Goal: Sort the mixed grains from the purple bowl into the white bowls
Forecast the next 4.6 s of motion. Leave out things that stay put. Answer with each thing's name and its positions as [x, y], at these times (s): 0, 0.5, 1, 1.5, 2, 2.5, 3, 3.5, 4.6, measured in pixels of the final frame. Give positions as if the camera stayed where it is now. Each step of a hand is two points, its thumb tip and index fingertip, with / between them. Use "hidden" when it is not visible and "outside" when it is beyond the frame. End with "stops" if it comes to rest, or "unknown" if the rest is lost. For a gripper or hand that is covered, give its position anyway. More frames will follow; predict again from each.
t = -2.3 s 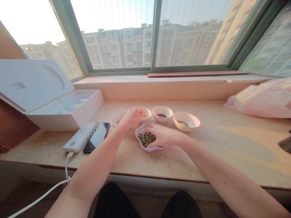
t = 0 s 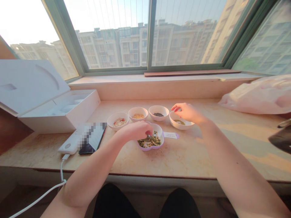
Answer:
small yellow grain: hidden hidden [153, 131] [140, 110] [138, 111] hidden hidden hidden hidden
small green bean: hidden hidden hidden hidden hidden hidden hidden [141, 131] [154, 117]
left hand: [144, 134]/[147, 137] [144, 136]/[145, 141] [146, 135]/[148, 140] [136, 114]/[139, 115] [135, 113]/[138, 114] [139, 114]/[144, 112] [140, 114]/[145, 112] [141, 115]/[146, 112] [141, 116]/[144, 119]
right hand: [176, 113]/[172, 112] [178, 117]/[174, 117] [176, 111]/[175, 113] [167, 109]/[167, 111] [145, 133]/[143, 136] [140, 144]/[139, 142] [144, 136]/[141, 138] [146, 136]/[142, 136] [155, 119]/[153, 118]

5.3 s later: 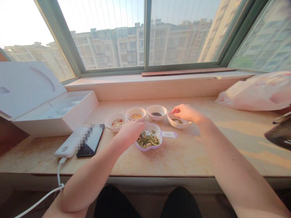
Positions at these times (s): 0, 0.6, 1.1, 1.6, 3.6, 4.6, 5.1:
small pale grain: hidden hidden hidden hidden [151, 135] [143, 120] [121, 120]
left hand: [134, 131]/[138, 137] [138, 134]/[142, 135] [141, 134]/[146, 139] [139, 134]/[144, 139] [146, 141]/[146, 144] [140, 122]/[140, 126] [118, 120]/[119, 122]
right hand: [175, 115]/[172, 116] [171, 114]/[169, 115] [170, 113]/[168, 115] [170, 113]/[168, 114] [169, 108]/[170, 112] [165, 111]/[165, 112] [146, 144]/[141, 140]

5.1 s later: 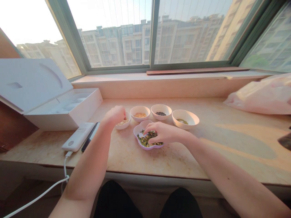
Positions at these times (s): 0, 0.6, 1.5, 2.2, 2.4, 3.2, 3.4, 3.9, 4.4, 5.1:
small yellow grain: hidden hidden [147, 124] [149, 118] [151, 116] [138, 113] hidden hidden hidden hidden
small yellow grain: hidden hidden hidden hidden hidden hidden hidden [145, 130] [150, 115] [150, 113]
left hand: [122, 118]/[123, 120] [123, 118]/[123, 120] [134, 114]/[134, 118] [138, 116]/[138, 121] [150, 116]/[152, 118] [137, 112]/[136, 117] [138, 113]/[137, 118] [140, 112]/[139, 117] [144, 109]/[145, 115] [150, 113]/[151, 116]
right hand: [150, 143]/[145, 138] [144, 134]/[143, 138] [149, 125]/[150, 129] [147, 116]/[153, 125] [149, 112]/[153, 122] [148, 146]/[146, 137] [150, 139]/[149, 138] [148, 134]/[144, 134] [149, 117]/[148, 115] [150, 114]/[149, 113]

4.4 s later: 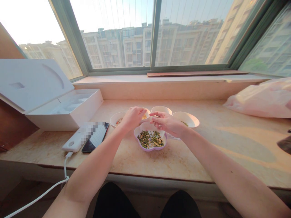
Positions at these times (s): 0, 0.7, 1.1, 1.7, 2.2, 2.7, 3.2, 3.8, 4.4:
small yellow grain: [151, 117] [151, 115] [141, 114] hidden hidden hidden hidden hidden hidden
small yellow grain: hidden hidden hidden hidden [143, 126] [153, 115] [144, 112] hidden hidden
left hand: [145, 111]/[146, 117] [150, 115]/[151, 117] [139, 115]/[140, 120] [142, 118]/[140, 123] [142, 117]/[143, 121] [154, 117]/[155, 117] [143, 113]/[145, 116] [141, 116]/[139, 121] [141, 119]/[144, 120]

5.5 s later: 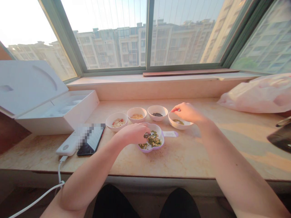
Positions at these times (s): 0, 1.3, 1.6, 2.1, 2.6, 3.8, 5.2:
small green bean: hidden [153, 126] [155, 117] [152, 114] [173, 110] hidden hidden
left hand: [144, 139]/[145, 141] [148, 130]/[149, 135] [151, 120]/[154, 123] [151, 117]/[154, 116] [146, 131]/[146, 137] [134, 115]/[136, 119] [145, 113]/[148, 114]
right hand: [175, 113]/[171, 115] [174, 115]/[175, 117] [158, 118]/[155, 118] [152, 115]/[153, 120] [175, 111]/[173, 113] [147, 131]/[145, 133] [148, 120]/[154, 119]

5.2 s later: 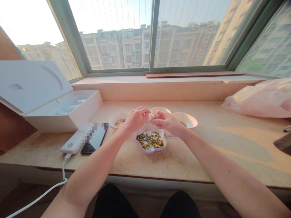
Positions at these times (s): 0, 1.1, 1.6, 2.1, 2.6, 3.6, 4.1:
small green bean: hidden hidden hidden [150, 136] [148, 134] [181, 118] hidden
left hand: [148, 114]/[151, 116] [140, 116]/[140, 121] [140, 119]/[139, 122] [141, 116]/[140, 122] [142, 116]/[142, 120] unknown
right hand: [151, 121]/[157, 120] [158, 136]/[156, 136] unknown

